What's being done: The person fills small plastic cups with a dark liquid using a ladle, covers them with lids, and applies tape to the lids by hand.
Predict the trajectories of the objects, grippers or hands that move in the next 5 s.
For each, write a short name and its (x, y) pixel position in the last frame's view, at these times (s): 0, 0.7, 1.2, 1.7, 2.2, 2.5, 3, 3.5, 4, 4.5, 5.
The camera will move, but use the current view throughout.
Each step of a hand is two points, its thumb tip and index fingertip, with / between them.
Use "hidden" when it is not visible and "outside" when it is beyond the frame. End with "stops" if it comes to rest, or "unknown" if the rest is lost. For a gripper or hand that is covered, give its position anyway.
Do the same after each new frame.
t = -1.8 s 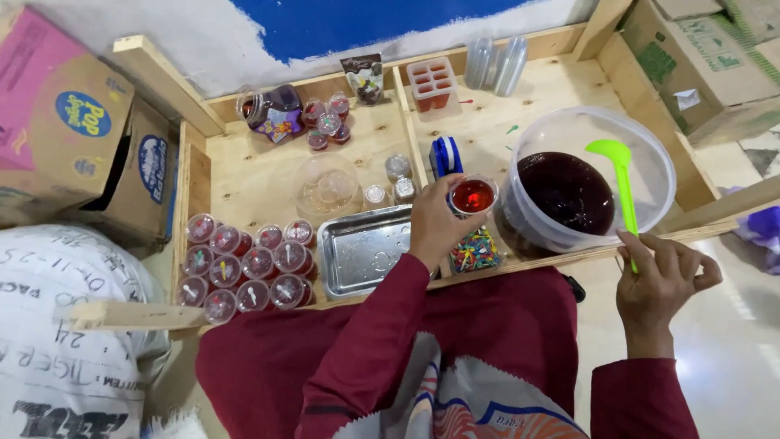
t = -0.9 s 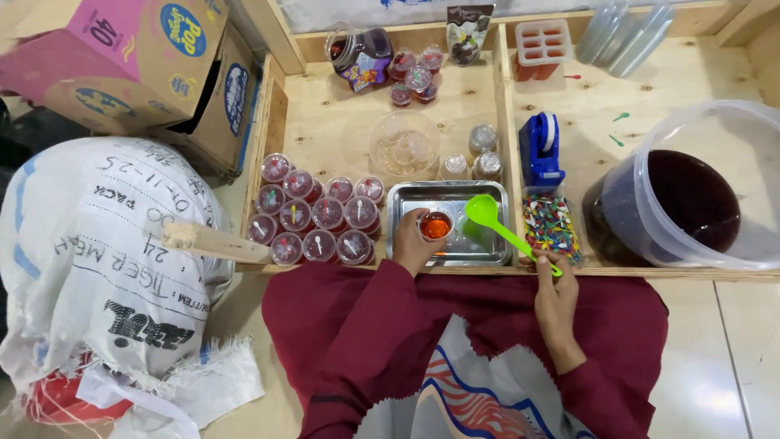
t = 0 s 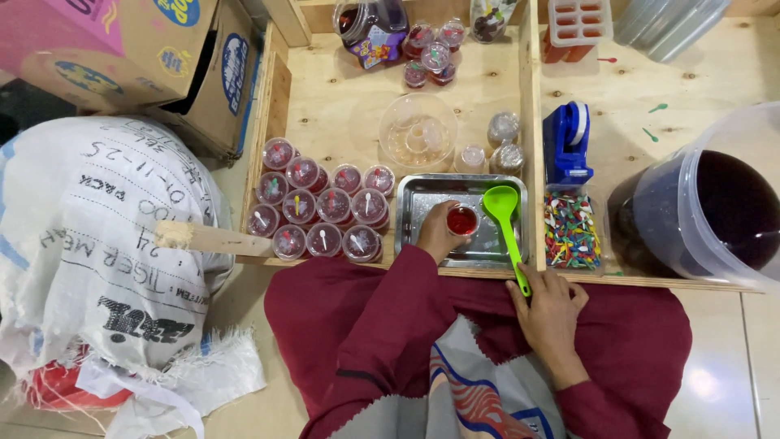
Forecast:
green plastic ladle: (507, 230) (496, 206) stops
small clear plastic lid: (472, 156) (472, 156) (472, 156) (456, 142) (442, 129) (454, 125) (432, 202) (456, 237) (472, 230) (466, 225) (466, 227)
left hand: (471, 244)/(457, 204) (440, 227)/(445, 223) (416, 202)/(420, 222) (428, 210)/(423, 194) (428, 206)/(424, 191) (426, 205)/(422, 190) (411, 193)/(429, 198) (450, 238)/(449, 228) (442, 224)/(438, 211) (456, 223)/(458, 214) (462, 229)/(460, 217)
right hand: (507, 284)/(520, 268) (558, 274)/(562, 256) (484, 181)/(482, 170) (428, 146)/(428, 122) (440, 138)/(435, 120) (441, 120)/(442, 115) (434, 210)/(422, 200) (446, 265)/(453, 226) (468, 249)/(477, 213) (469, 246)/(472, 210) (472, 247)/(470, 213)

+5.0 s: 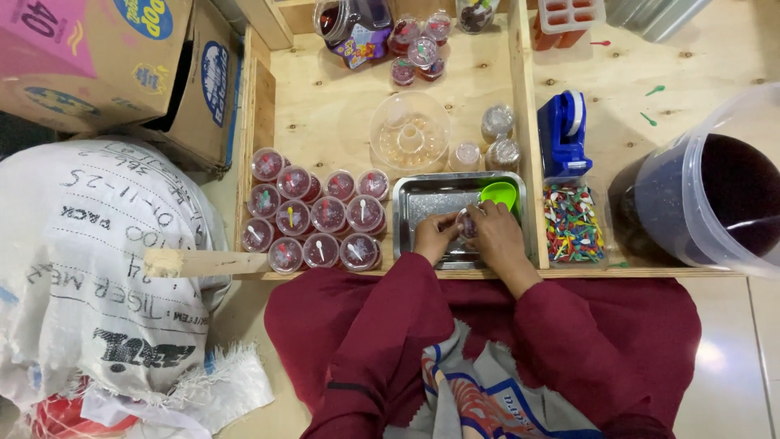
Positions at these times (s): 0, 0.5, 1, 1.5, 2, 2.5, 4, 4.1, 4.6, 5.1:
left hand: (463, 226)/(460, 213) (462, 228)/(458, 215) (453, 226)/(455, 205) (462, 225)/(463, 210) (464, 217)/(467, 211) (461, 243)/(456, 205) (453, 242)/(454, 207) (457, 242)/(452, 211) (454, 225)/(456, 218) (460, 226)/(468, 212)

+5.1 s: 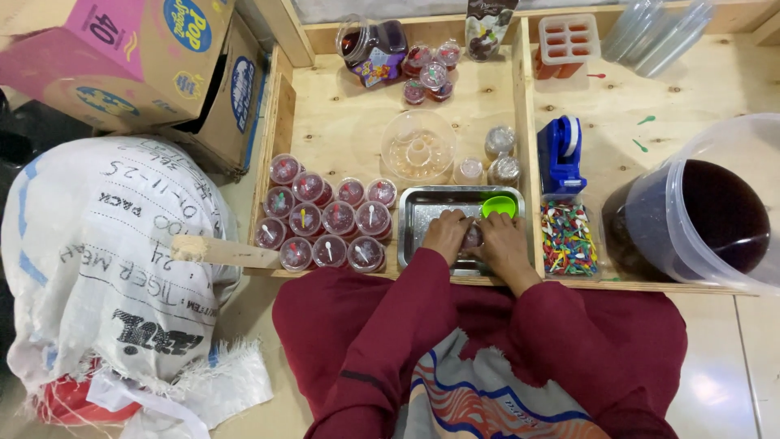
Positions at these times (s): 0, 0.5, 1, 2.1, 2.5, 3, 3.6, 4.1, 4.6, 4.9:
left hand: (464, 234)/(472, 220) (468, 254)/(461, 222) (463, 238)/(465, 222) (457, 236)/(462, 226) (458, 238)/(469, 219) (457, 246)/(465, 238) (456, 247)/(462, 240) (532, 258)/(538, 240) (548, 259)/(556, 244) (546, 260)/(557, 239)
right hand: (469, 248)/(480, 224) (479, 255)/(471, 219) (470, 249)/(479, 226) (477, 236)/(471, 226) (470, 251)/(477, 222) (476, 258)/(473, 237) (480, 253)/(475, 241) (571, 254)/(573, 251) (559, 256)/(564, 255) (569, 245)/(569, 236)

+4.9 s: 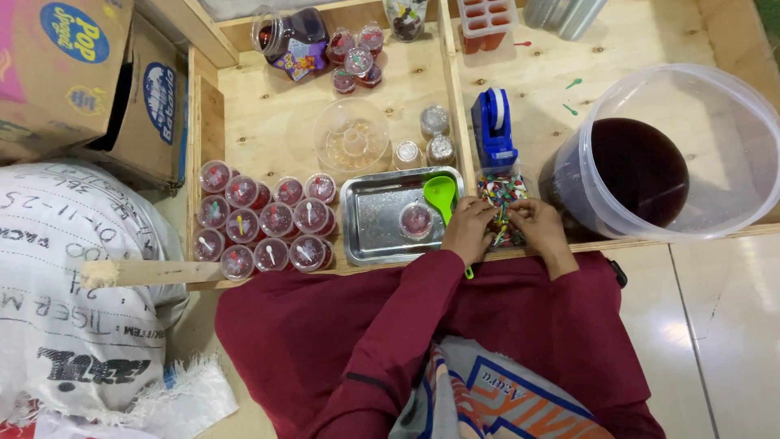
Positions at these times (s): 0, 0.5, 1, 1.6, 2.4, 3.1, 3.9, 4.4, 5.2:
tiny red plastic spoon: (507, 210) (490, 212) (422, 216) (417, 217) (420, 217) (413, 219) stops
left hand: (491, 233)/(499, 212) (490, 217)/(488, 210) (411, 218)/(413, 205) (400, 232)/(405, 216) (402, 233)/(408, 219) (478, 197)/(480, 168) (484, 180)/(490, 157) (487, 174)/(495, 156) (486, 179)/(499, 157)
right hand: (511, 216)/(511, 207) (494, 212)/(497, 206) (430, 214)/(435, 216) (425, 212)/(433, 214) (432, 212)/(437, 213) (513, 148)/(517, 142) (505, 142)/(504, 148) (505, 163)/(504, 168) (494, 169)/(498, 175)

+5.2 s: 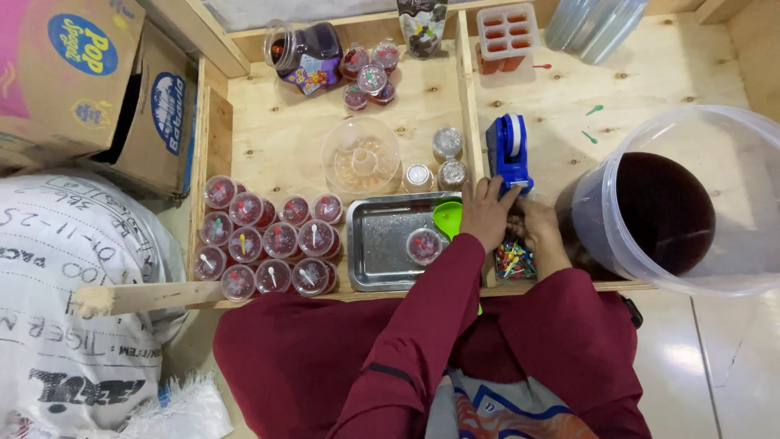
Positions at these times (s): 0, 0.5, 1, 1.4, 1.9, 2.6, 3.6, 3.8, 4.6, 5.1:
small clear cup of red liquid: (424, 246) (424, 246) (424, 246) (424, 246) (424, 246) (429, 253) (429, 253) (428, 253) (428, 251) (402, 234)
small clear plastic lid: (424, 245) (424, 245) (424, 245) (424, 245) (424, 245) (429, 251) (428, 250) (428, 251) (428, 249) (401, 232)
tiny red plastic spoon: (424, 245) (424, 245) (424, 245) (424, 245) (424, 245) (428, 251) (429, 250) (428, 251) (427, 249) (402, 232)
strip of clear tape: (517, 195) (498, 210) (437, 235) (415, 245) (417, 248) (428, 246) (428, 248) (427, 248) (428, 248) (401, 231)
left hand: (503, 208)/(518, 187) (494, 216)/(493, 206) (430, 239)/(426, 236) (407, 243)/(405, 239) (404, 251)/(399, 245) (425, 254)/(415, 238) (429, 257)/(421, 243) (428, 257)/(420, 243) (423, 251)/(418, 238) (386, 234)/(387, 211)
right hand: (511, 196)/(514, 200) (502, 212)/(501, 210) (445, 236)/(446, 229) (420, 248)/(426, 243) (430, 245)/(434, 245) (436, 245)/(442, 245) (432, 249)/(437, 238) (438, 244)/(434, 237) (434, 239)/(435, 233) (410, 223)/(410, 215)

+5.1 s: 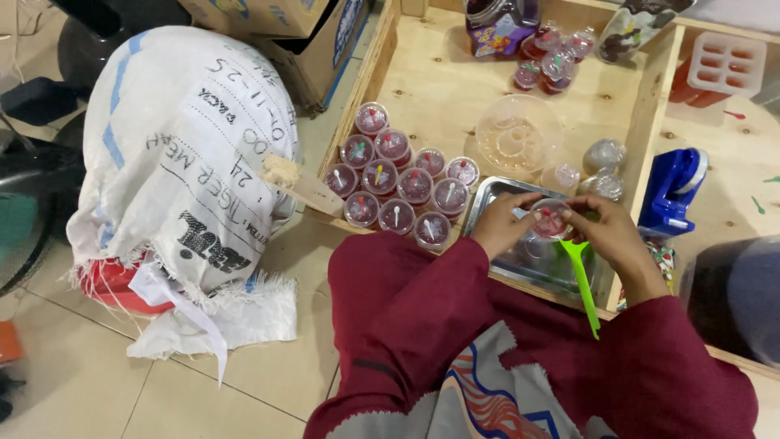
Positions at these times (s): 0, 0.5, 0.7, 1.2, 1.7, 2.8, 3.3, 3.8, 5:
green plastic ladle: (579, 268) (579, 268) (579, 268) (579, 268) (579, 268) (579, 268) (579, 268) (587, 261) (572, 247)
small clear cup of red liquid: (550, 221) (471, 159) (447, 150) (425, 154) stops
small clear plastic lid: (550, 218) (472, 157) (447, 148) (425, 152) stops
tiny red plastic spoon: (550, 218) (473, 155) (447, 146) (425, 150) (423, 152) (426, 154) stops
strip of clear tape: (550, 217) (473, 157) (448, 149) (426, 152) stops
left hand: (539, 214)/(542, 193) (404, 176)/(405, 143) (408, 178)/(409, 143) (410, 181)/(408, 146) (404, 177)/(402, 139) (409, 179)/(408, 145) (416, 162)/(416, 136) (490, 204)/(494, 197) (548, 253)/(552, 224)
right hand: (564, 213)/(562, 206) (486, 150)/(489, 145) (457, 144)/(461, 137) (434, 150)/(437, 143) (438, 153)/(439, 147) (434, 155)/(441, 149) (458, 160)/(462, 151) (579, 262)/(579, 252) (561, 187)/(575, 162)

